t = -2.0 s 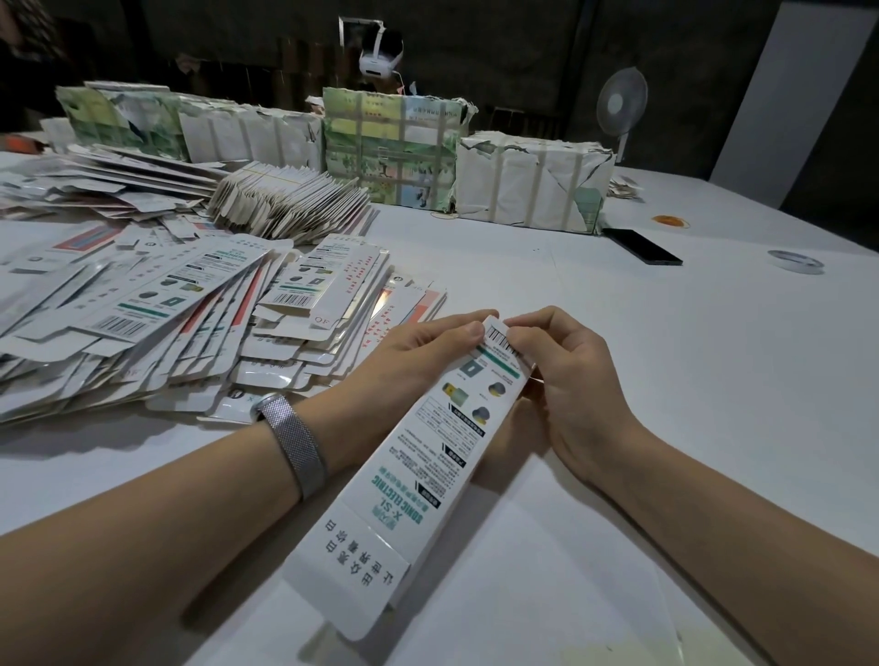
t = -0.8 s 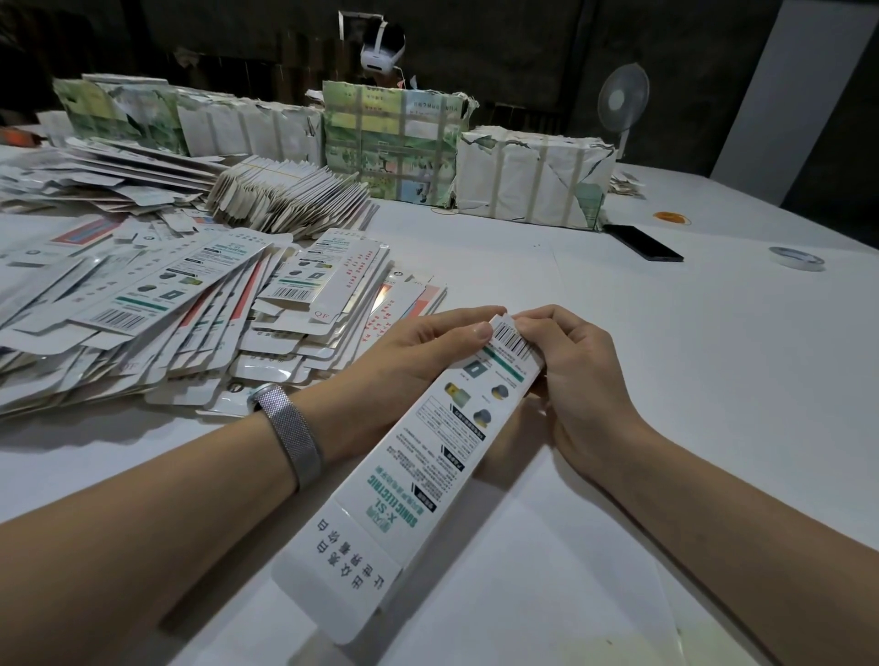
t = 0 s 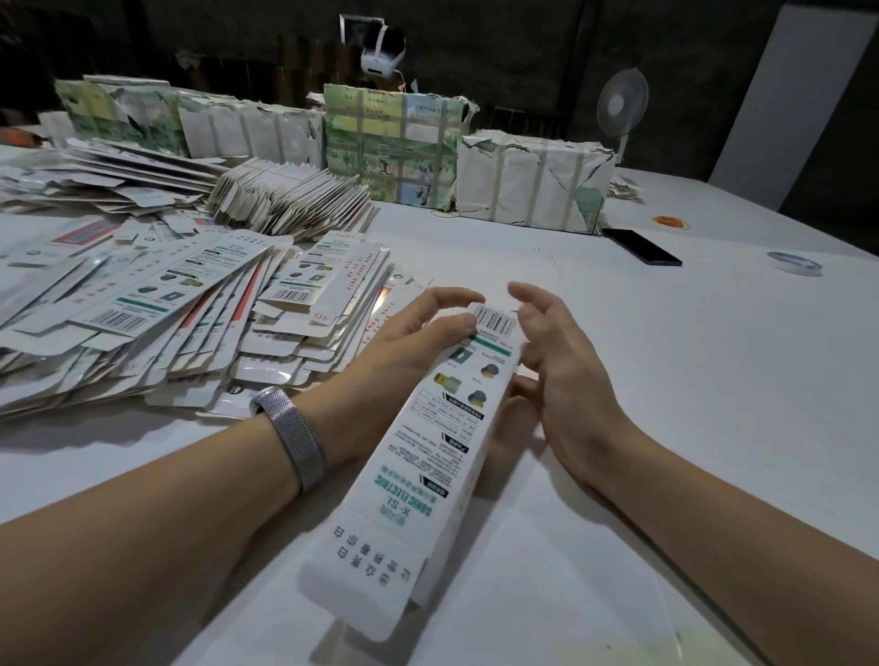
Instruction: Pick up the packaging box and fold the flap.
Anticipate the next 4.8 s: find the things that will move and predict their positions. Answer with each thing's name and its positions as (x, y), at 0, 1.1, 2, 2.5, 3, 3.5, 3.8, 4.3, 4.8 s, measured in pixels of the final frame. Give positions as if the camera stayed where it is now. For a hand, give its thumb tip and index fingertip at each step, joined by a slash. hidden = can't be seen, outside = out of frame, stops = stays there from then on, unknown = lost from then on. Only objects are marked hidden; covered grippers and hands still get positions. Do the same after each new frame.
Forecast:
white toothbrush packaging box: (429, 456) (434, 450) (494, 501) outside outside outside hidden hidden hidden
white toothbrush packaging box: (323, 272) (323, 272) (323, 272) (323, 272) (323, 272) (323, 272) (323, 272) (366, 291) (569, 341)
left hand: (475, 319)/(486, 304) (472, 311)/(480, 295) (472, 300)/(455, 288) (476, 317)/(471, 305) (467, 357)/(483, 364) (488, 384)/(496, 380) (394, 329)/(383, 269) (402, 325)/(409, 299) (503, 362)/(506, 308)
right hand: (521, 306)/(497, 286) (497, 323)/(505, 310) (453, 363)/(463, 306) outside outside (534, 361)/(521, 341) (507, 390)/(489, 380) (513, 380)/(497, 369) (571, 317)/(565, 301)

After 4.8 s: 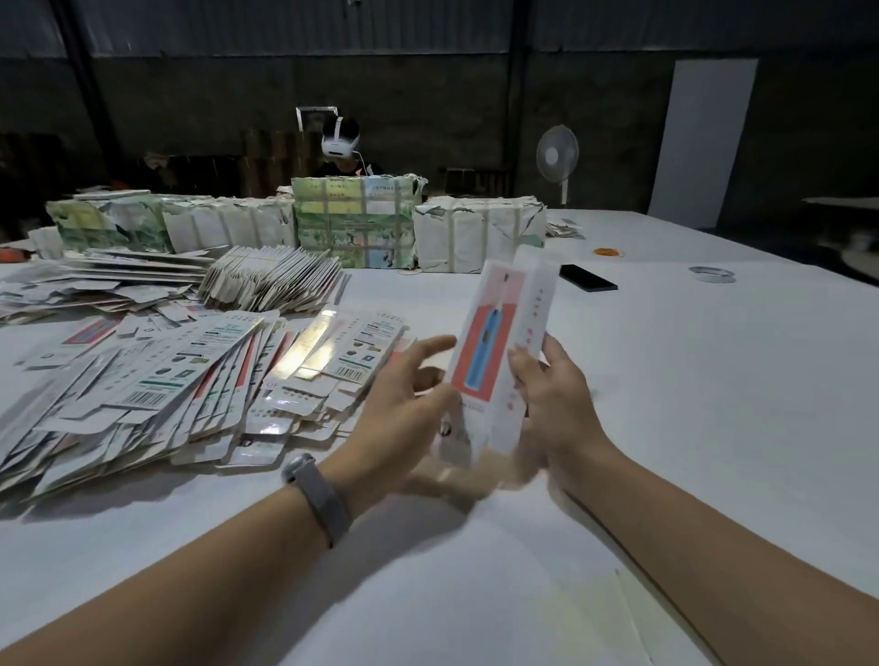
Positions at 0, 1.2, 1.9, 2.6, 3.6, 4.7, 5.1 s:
white toothbrush packaging box: (492, 357) (475, 429) (473, 441) (468, 453) (464, 470) (420, 471) (413, 468)
left hand: (462, 386)/(459, 343) (471, 356)/(490, 372) (451, 356)/(468, 341) (455, 370)/(479, 367) (463, 368)/(474, 366) (481, 371)/(483, 370) (468, 385)/(495, 365)
right hand: (510, 343)/(506, 331) (489, 357)/(480, 341) (495, 361)/(483, 336) (494, 365)/(483, 367) (496, 363)/(492, 370) (494, 373)/(491, 382) (499, 369)/(490, 377)

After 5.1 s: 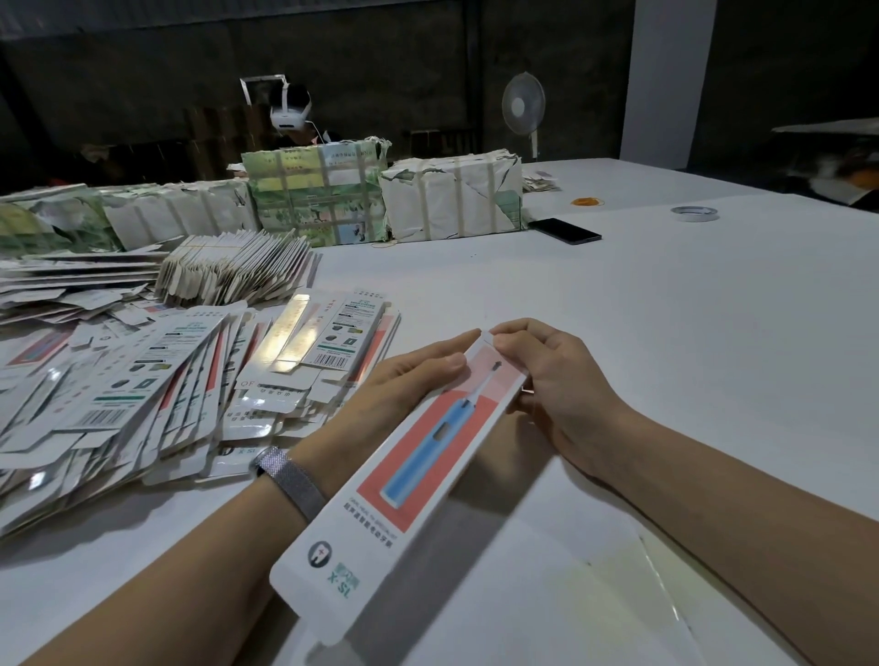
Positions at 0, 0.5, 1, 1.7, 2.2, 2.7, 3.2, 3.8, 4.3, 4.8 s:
white toothbrush packaging box: (409, 474) (407, 476) (411, 484) (407, 471) (420, 453) (435, 424) (440, 425) (556, 422) outside outside
left hand: (460, 361)/(487, 335) (457, 361)/(484, 332) (451, 355)/(476, 330) (427, 348)/(447, 327) (443, 339)/(454, 325) (449, 346)/(468, 323) (455, 344)/(476, 361) (488, 373)/(491, 368) (487, 427)/(487, 384) (504, 436)/(507, 420)
right hand: (491, 339)/(483, 348) (496, 335)/(490, 353) (499, 336)/(485, 357) (470, 340)/(483, 321) (487, 328)/(502, 326) (509, 313)/(516, 318) (502, 315)/(495, 292) (481, 352)/(510, 277) outside outside

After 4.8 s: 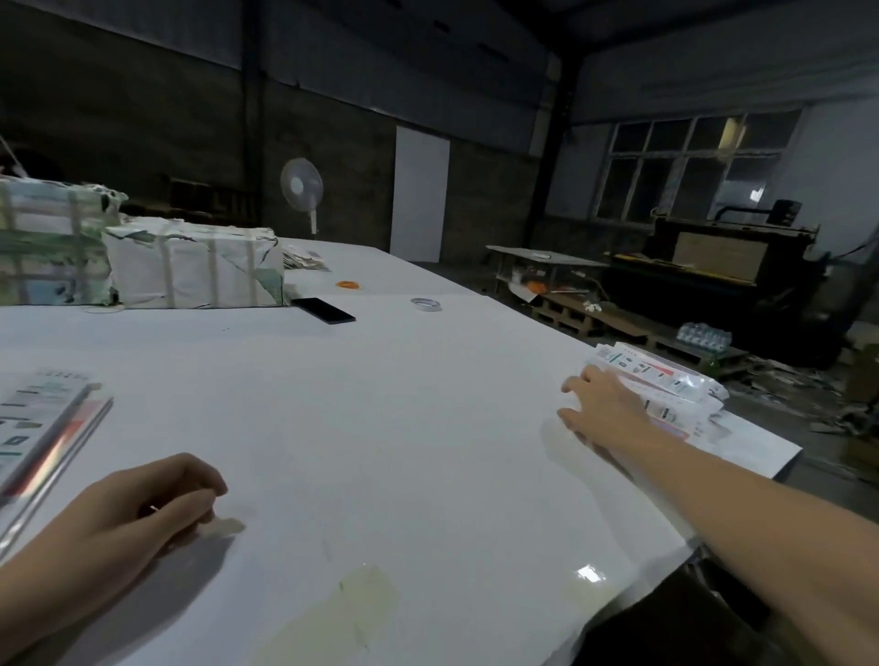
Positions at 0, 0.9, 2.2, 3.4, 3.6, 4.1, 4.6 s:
white toothbrush packaging box: (30, 419) outside (169, 474) (153, 512) (152, 515) (166, 523) (170, 536)
left hand: (222, 524)/(225, 506) (41, 469)/(17, 395) (149, 445)/(159, 431) (130, 410)/(180, 425) (132, 419)/(178, 440) (156, 424)/(184, 435) (149, 422)/(167, 403)
right hand: (561, 408)/(563, 389) (201, 457)/(172, 465) (224, 395)/(193, 376) (190, 423)/(201, 374) (182, 429)/(201, 376) (194, 429)/(194, 384) (193, 438)/(184, 392)

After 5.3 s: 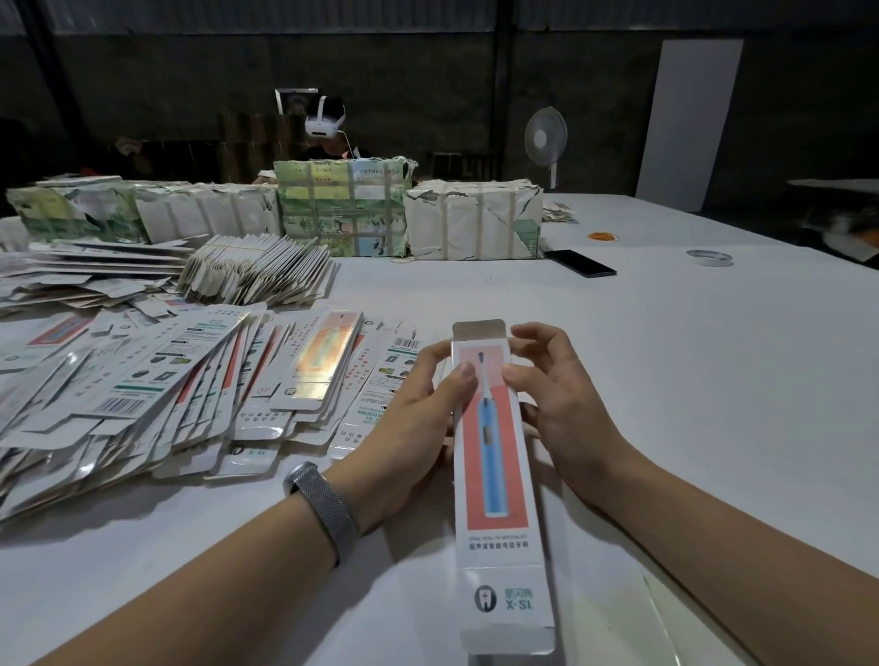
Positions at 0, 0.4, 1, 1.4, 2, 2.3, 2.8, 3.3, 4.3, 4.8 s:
white toothbrush packaging box: (494, 474) (496, 480) (499, 497) (474, 501) (468, 504) (466, 505) (466, 509) (464, 504) (465, 484) (527, 456)
left hand: (468, 361)/(477, 348) (474, 363)/(476, 353) (491, 377)/(486, 354) (492, 379)/(500, 348) (498, 389)/(504, 348) (487, 383)/(498, 350) (495, 378)/(503, 346) (482, 371)/(499, 349) (470, 361)/(478, 336) (467, 361)/(456, 350)
right hand: (509, 361)/(506, 335) (515, 366)/(505, 337) (506, 346)/(511, 366) (508, 365)/(505, 379) (503, 359)/(499, 374) (505, 358)/(502, 377) (512, 360)/(502, 373) (511, 355)/(492, 368) (512, 351)/(521, 360) (511, 338)/(524, 322)

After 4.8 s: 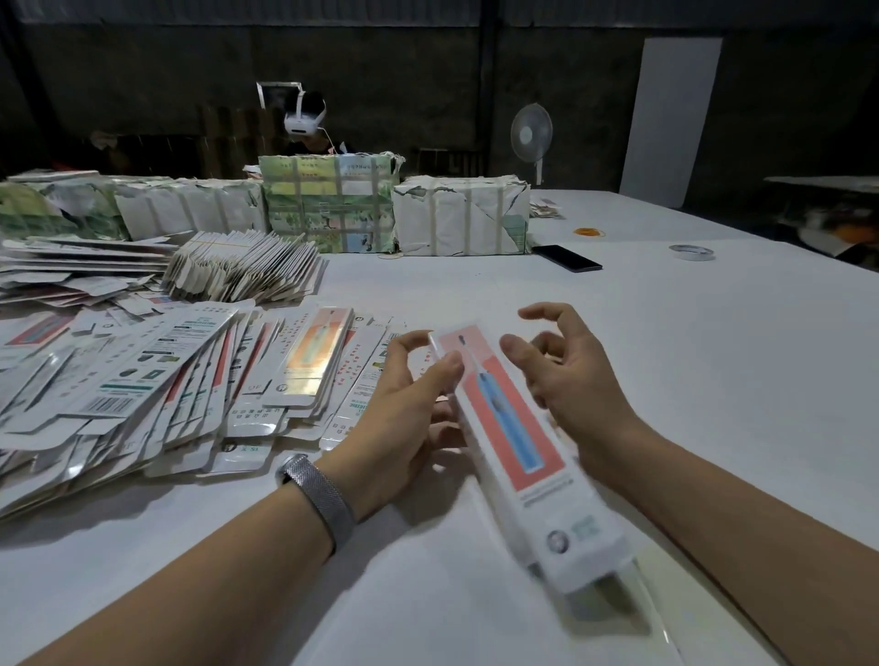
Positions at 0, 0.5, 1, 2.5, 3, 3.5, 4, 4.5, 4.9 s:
white toothbrush packaging box: (519, 446) (673, 410) outside hidden hidden hidden hidden hidden hidden
white toothbrush packaging box: (363, 384) (363, 384) (363, 384) (455, 323) (504, 401) (484, 411) (491, 420) (503, 419) (507, 421)
left hand: (460, 354)/(448, 344) (463, 355)/(461, 347) (457, 388)/(461, 392) (400, 360)/(430, 295) (461, 373)/(466, 340) (434, 337)/(495, 369) (448, 337)/(507, 367) (457, 347)/(489, 344) (456, 330)/(455, 322)
right hand: (503, 331)/(515, 315) (638, 395)/(617, 344) outside (495, 367)/(493, 344) (502, 348)/(506, 298) (465, 398)/(475, 338) (474, 374)/(506, 311) (491, 359)/(501, 305) (493, 363)/(496, 301)

